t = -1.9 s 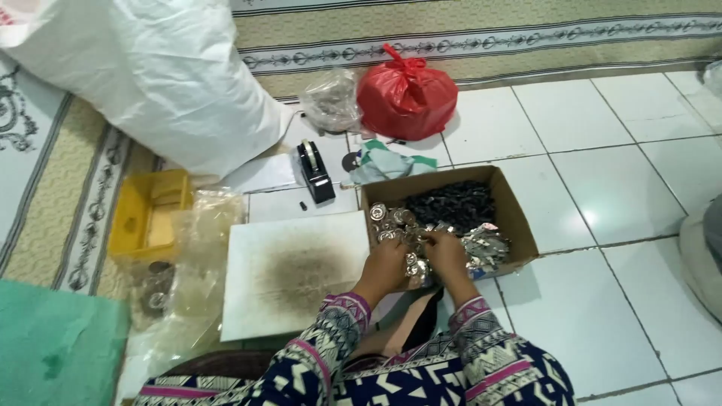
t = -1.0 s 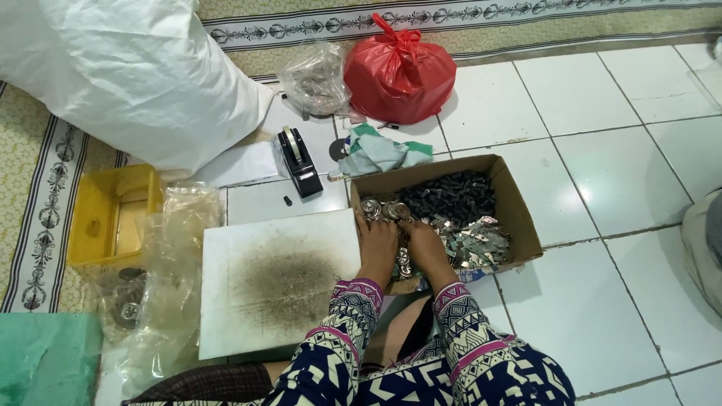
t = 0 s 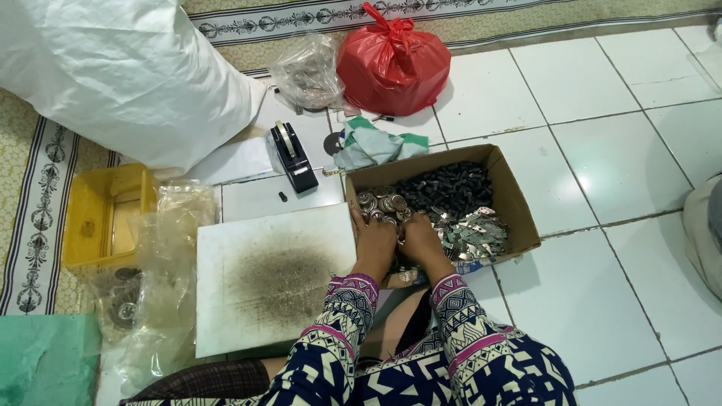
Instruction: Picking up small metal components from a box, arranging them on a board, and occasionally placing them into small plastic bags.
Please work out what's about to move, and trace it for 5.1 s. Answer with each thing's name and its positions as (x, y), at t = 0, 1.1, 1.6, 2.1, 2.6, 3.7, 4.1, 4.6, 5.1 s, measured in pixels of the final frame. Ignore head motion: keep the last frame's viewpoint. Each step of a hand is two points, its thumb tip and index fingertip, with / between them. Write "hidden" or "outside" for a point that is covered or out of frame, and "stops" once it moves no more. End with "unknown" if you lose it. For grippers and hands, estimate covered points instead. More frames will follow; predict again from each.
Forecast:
handful of round metal discs: hidden (352, 258) (289, 280) (284, 276) (289, 279) (277, 286) stops
left hand: (383, 234)/(384, 232) (353, 268)/(344, 252) (285, 289)/(275, 277) (275, 281)/(269, 271) (275, 284)/(275, 274) (378, 252)/(381, 256) (383, 249)/(385, 253) (389, 251)/(389, 253) (389, 255)/(389, 259)
right hand: (400, 245)/(406, 238) (365, 264)/(359, 234) (294, 286)/(297, 261) (294, 273)/(294, 255) (308, 268)/(305, 256) (399, 258)/(395, 253) (404, 248)/(399, 239) (400, 244)/(395, 223) (406, 235)/(403, 225)

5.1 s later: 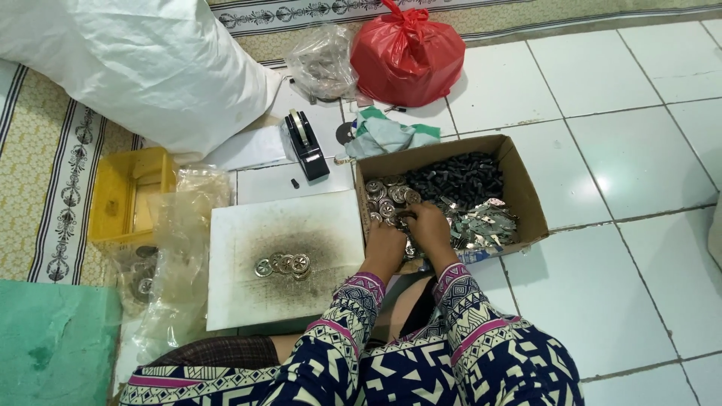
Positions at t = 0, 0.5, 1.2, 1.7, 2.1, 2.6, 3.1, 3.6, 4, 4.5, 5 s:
handful of round metal discs: hidden (406, 217) (311, 275) (295, 260) (293, 258) (288, 259) hidden hidden hidden hidden hidden
left hand: (394, 241)/(394, 244) (389, 221)/(389, 220) (299, 279)/(293, 269) (285, 268)/(281, 261) (277, 265)/(274, 257) (274, 268)/(268, 254) (321, 263)/(325, 254) (396, 227)/(400, 224) (394, 221)/(391, 211) (398, 218)/(395, 216) (398, 212)/(396, 211)
right hand: (411, 220)/(408, 211) (421, 211)/(427, 207) (312, 278)/(315, 262) (303, 259)/(307, 245) (306, 257)/(307, 244) (301, 258)/(297, 245) (380, 219)/(379, 206) (413, 227)/(409, 219) (402, 228)/(401, 211) (405, 224)/(406, 218) (403, 231)/(403, 224)

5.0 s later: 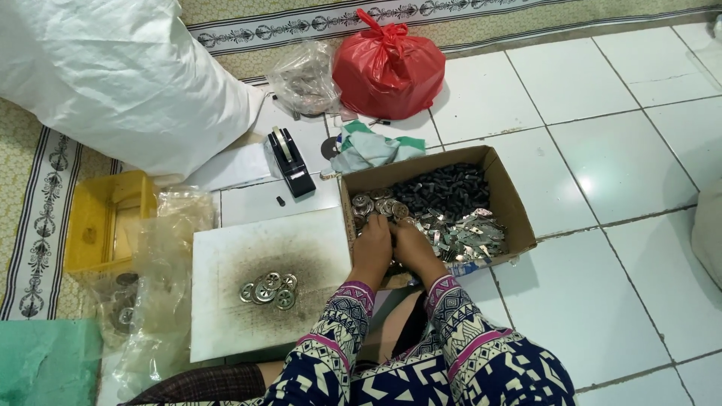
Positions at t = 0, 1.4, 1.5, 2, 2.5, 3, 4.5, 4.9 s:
handful of round metal discs: hidden (387, 227) (387, 227) (382, 231) (311, 282) (287, 296) hidden hidden
left hand: (382, 227)/(381, 226) (386, 229)/(383, 229) (384, 230)/(383, 231) (381, 237)/(371, 229) (312, 292)/(299, 282) (278, 298)/(268, 297) (388, 259)/(389, 256) (384, 253)/(384, 240)
right hand: (389, 246)/(389, 238) (389, 234)/(394, 213) (387, 232)/(393, 213) (385, 237)/(390, 218) (317, 288)/(319, 269) (291, 297)/(293, 282) (409, 247)/(401, 240) (404, 251)/(402, 240)

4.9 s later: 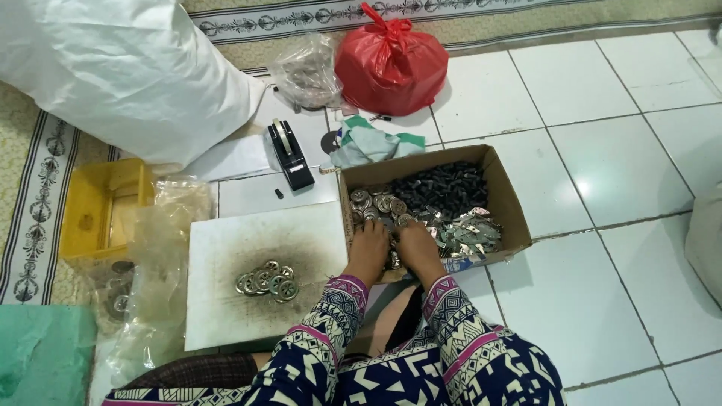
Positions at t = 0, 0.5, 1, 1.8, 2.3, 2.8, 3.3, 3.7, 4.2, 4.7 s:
handful of round metal discs: hidden hidden hidden (318, 274) (276, 279) (271, 279) hidden hidden hidden hidden
left hand: (379, 245)/(379, 232) (384, 237)/(385, 237) (381, 229)/(387, 215) (316, 285)/(311, 264) (269, 285)/(260, 271) (253, 280)/(246, 263) (298, 299)/(302, 289) (368, 262)/(375, 261) (376, 243)/(372, 230) (378, 235)/(379, 235)
right hand: (398, 243)/(396, 233) (401, 247)/(400, 236) (408, 236)/(400, 224) (331, 277)/(329, 258) (284, 288)/(285, 270) (286, 280)/(278, 268) (338, 248)/(333, 237) (408, 244)/(402, 235) (384, 240)/(382, 233) (385, 237)/(383, 230)

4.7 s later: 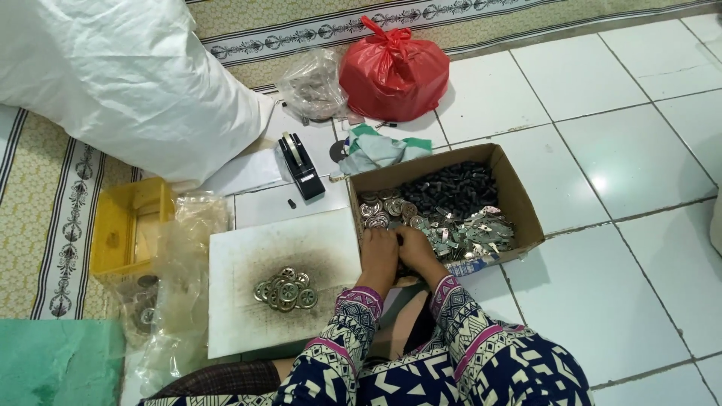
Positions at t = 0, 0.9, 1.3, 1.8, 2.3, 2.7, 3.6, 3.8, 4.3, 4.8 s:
handful of round metal discs: hidden (334, 267) (294, 297) (393, 239) (351, 263) (286, 295) (287, 295) hidden hidden hidden
left hand: (387, 241)/(388, 241) (331, 269)/(328, 262) (283, 301)/(285, 288) (388, 242)/(387, 239) (342, 259)/(342, 260) (278, 300)/(275, 286) (260, 292)/(260, 280) (296, 289)/(295, 280) (397, 250)/(398, 246) (388, 244)/(389, 242)
right hand: (394, 243)/(392, 235) (340, 268)/(339, 251) (299, 300)/(300, 278) (401, 245)/(404, 229) (356, 265)/(360, 246) (288, 296)/(294, 278) (308, 278)/(305, 270) (342, 250)/(339, 240) (417, 255)/(414, 247) (415, 256)/(412, 249)

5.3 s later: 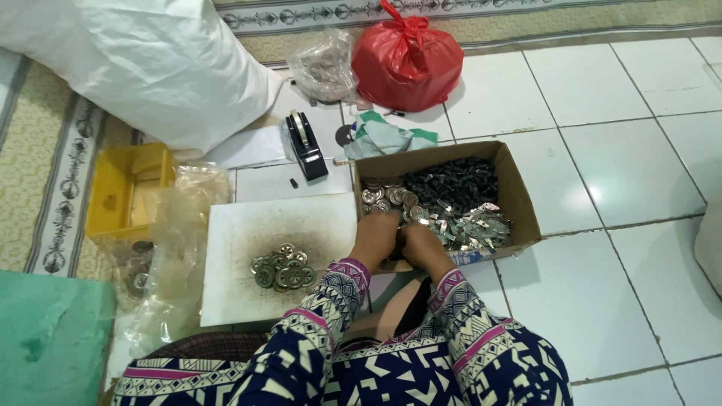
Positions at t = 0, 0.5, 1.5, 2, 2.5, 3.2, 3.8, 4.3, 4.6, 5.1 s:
handful of round metal discs: hidden (332, 248) (280, 263) (286, 267) hidden hidden hidden hidden hidden hidden
handful of round metal discs: hidden hidden hidden hidden hidden hidden (386, 211) (375, 218) (335, 246) (286, 268)
left hand: (388, 226)/(389, 226) (319, 258)/(311, 247) (268, 272)/(256, 257) (273, 274)/(273, 265) (376, 246)/(380, 241) (376, 247)/(375, 242) (384, 230)/(386, 232) (360, 228)/(360, 226) (327, 260)/(324, 255) (273, 276)/(273, 275)
right hand: (405, 247)/(402, 243) (349, 249)/(350, 226) (292, 263)/(292, 247) (300, 257)/(298, 246) (397, 230)/(394, 222) (384, 231)/(381, 216) (390, 215)/(394, 210) (388, 216)/(390, 209) (347, 251)/(349, 241) (295, 273)/(301, 263)

